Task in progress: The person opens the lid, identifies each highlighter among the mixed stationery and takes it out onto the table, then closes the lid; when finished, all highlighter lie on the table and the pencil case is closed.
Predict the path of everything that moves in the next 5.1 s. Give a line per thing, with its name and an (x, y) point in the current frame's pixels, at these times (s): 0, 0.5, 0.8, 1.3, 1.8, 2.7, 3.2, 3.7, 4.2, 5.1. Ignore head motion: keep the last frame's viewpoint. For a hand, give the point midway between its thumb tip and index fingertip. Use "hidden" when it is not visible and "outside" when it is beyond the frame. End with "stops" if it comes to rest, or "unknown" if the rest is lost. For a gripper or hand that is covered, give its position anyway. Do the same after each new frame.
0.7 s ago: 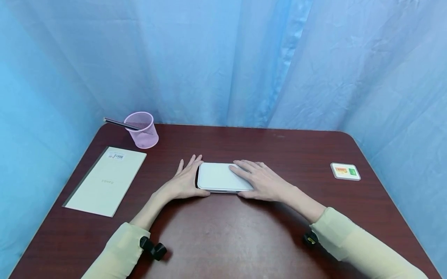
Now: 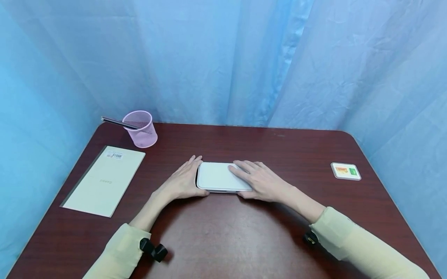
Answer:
right hand: (237, 179) (237, 179) (237, 179) (237, 179) (239, 174) (255, 144) (255, 139) (254, 138) (255, 138) (263, 139)

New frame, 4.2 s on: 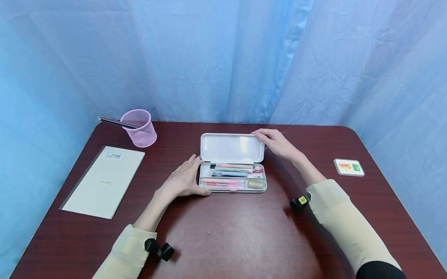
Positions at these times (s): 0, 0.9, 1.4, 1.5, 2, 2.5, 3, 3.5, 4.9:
green highlighter: (235, 170) (235, 170) (235, 170) (235, 170) (234, 169) (235, 169) (236, 170) (236, 171) (276, 162)
right hand: (256, 135) (265, 136) (244, 162) (243, 164) (242, 170) (243, 171) (243, 171) (244, 171) (286, 163)

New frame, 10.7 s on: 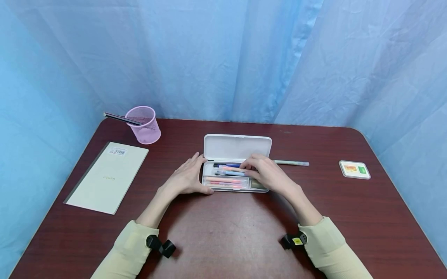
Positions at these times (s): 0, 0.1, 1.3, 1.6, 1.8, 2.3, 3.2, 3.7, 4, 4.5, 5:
peach-pink highlighter: (238, 170) (238, 170) (283, 164) (291, 164) (292, 165) (291, 167) stops
right hand: (246, 171) (246, 171) (292, 165) (300, 166) (300, 166) (299, 168) (300, 169) (299, 170) (299, 170) (299, 169) (276, 166)

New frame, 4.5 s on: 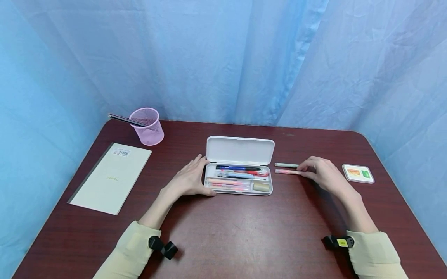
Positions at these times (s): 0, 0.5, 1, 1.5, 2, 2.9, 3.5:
right hand: (302, 172) (279, 169) (246, 173) (245, 176) (245, 176) (245, 176) (255, 172)

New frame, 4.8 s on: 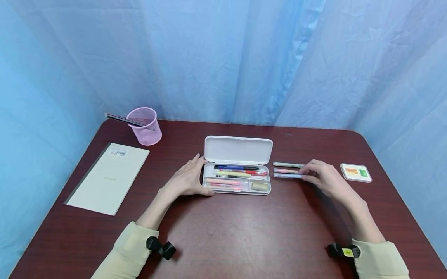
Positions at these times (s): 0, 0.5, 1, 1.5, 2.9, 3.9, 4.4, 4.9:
right hand: (302, 177) (303, 178) (303, 178) (303, 178) (299, 174) (243, 175) stops

